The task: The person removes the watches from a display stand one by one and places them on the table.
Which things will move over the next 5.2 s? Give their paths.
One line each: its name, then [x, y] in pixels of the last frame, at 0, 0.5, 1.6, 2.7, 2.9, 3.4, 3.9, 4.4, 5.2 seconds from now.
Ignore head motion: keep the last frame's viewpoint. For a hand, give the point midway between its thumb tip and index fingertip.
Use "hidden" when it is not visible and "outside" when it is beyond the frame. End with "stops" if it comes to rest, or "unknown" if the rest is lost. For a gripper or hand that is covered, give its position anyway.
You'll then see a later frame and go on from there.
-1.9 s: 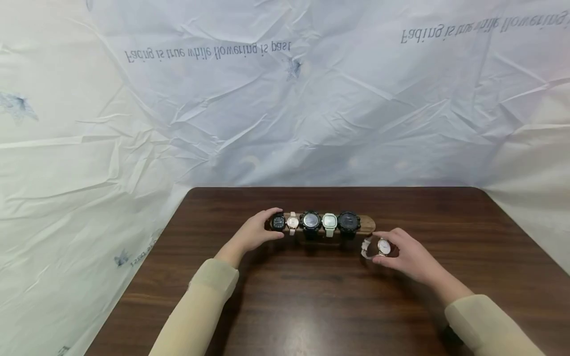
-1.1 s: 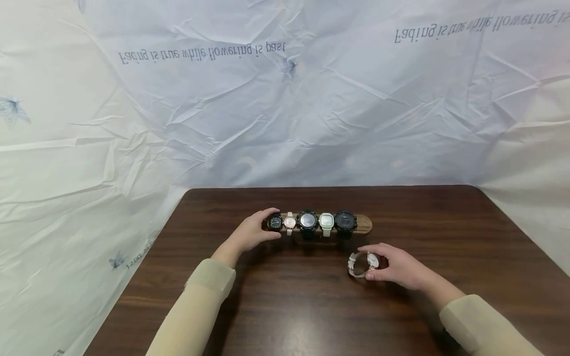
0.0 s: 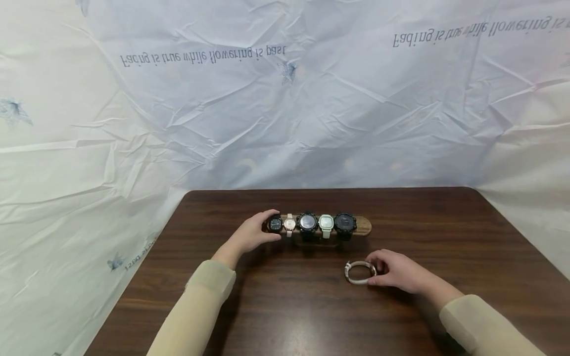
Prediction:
right hand: [371, 275] [375, 277] [373, 256] [364, 233] [361, 230] [352, 225] [346, 225] [344, 226] [350, 226]

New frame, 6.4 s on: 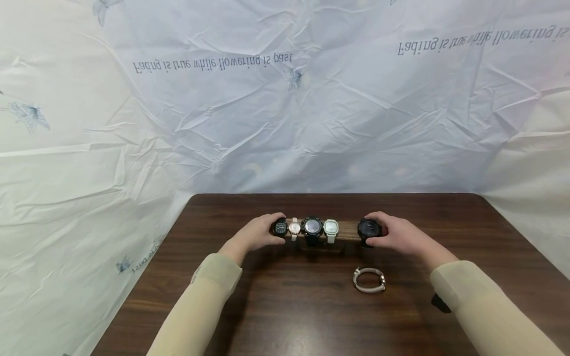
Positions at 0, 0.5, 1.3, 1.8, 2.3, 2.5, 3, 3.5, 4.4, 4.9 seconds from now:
chunky all-black sports watch: [369, 229] [370, 230] [379, 233] [387, 240] [386, 246] [384, 249] [375, 254] [361, 256] [338, 266] [331, 269]
right hand: [370, 231] [369, 231] [378, 234] [388, 240] [388, 246] [388, 248] [378, 253] [364, 255] [341, 264] [335, 269]

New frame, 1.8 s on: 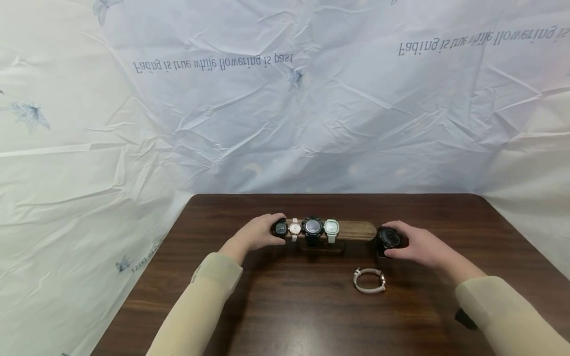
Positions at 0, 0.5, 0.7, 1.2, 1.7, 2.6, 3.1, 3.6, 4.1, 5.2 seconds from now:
chunky all-black sports watch: [387, 240] [386, 246] [384, 249] [375, 254] [361, 256] [338, 266] [331, 269] [329, 272] [329, 277] [328, 280]
right hand: [388, 240] [388, 246] [388, 248] [378, 254] [365, 255] [341, 264] [335, 269] [334, 273] [336, 278] [339, 274]

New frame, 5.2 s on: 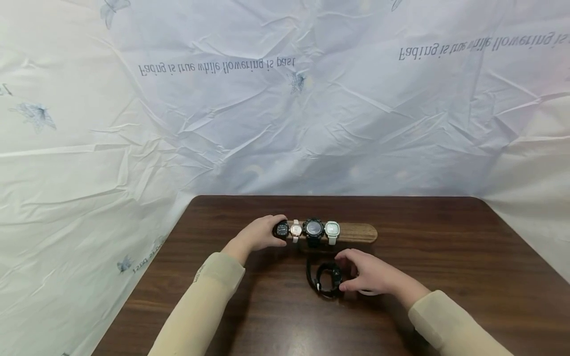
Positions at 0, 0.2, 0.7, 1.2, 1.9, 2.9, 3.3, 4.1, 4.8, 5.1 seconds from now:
pale square-faced digital watch: [332, 231] [332, 231] [332, 231] [332, 231] [332, 231] [332, 231] [333, 230] [345, 231] [361, 232] [368, 232]
right hand: [340, 275] [342, 270] [345, 261] [344, 248] [335, 233] [331, 233] [333, 233] [346, 234] [361, 234] [368, 234]

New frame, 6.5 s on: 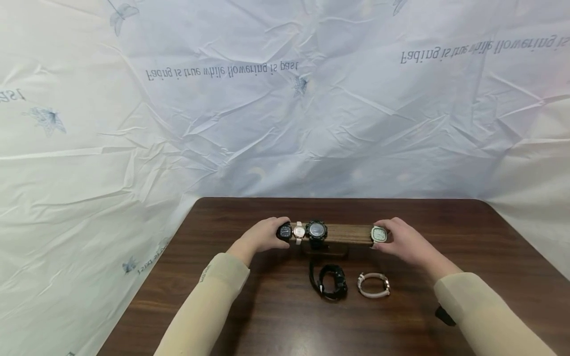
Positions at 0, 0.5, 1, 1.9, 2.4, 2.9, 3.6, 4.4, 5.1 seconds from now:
pale square-faced digital watch: [379, 235] [386, 241] [382, 249] [359, 249] [342, 248] [327, 254] [310, 265] [303, 273] [302, 275]
right hand: [378, 238] [386, 244] [382, 251] [359, 250] [342, 250] [327, 255] [309, 265] [305, 274] [308, 274]

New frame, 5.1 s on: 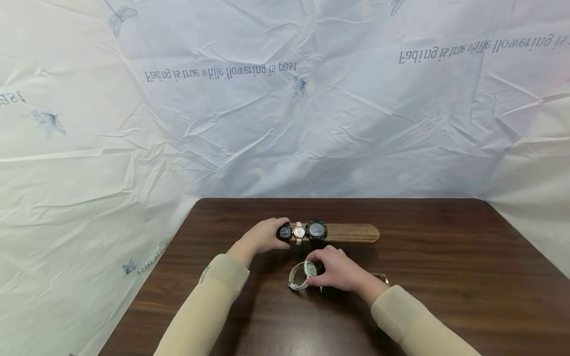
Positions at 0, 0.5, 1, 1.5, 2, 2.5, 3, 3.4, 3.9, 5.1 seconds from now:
pale square-faced digital watch: [302, 275] [297, 277] [295, 279] [293, 281] [288, 283] stops
right hand: [308, 275] [305, 278] [305, 281] [304, 282] [303, 283] [301, 285] [303, 279] [309, 270] [321, 266] [341, 241]

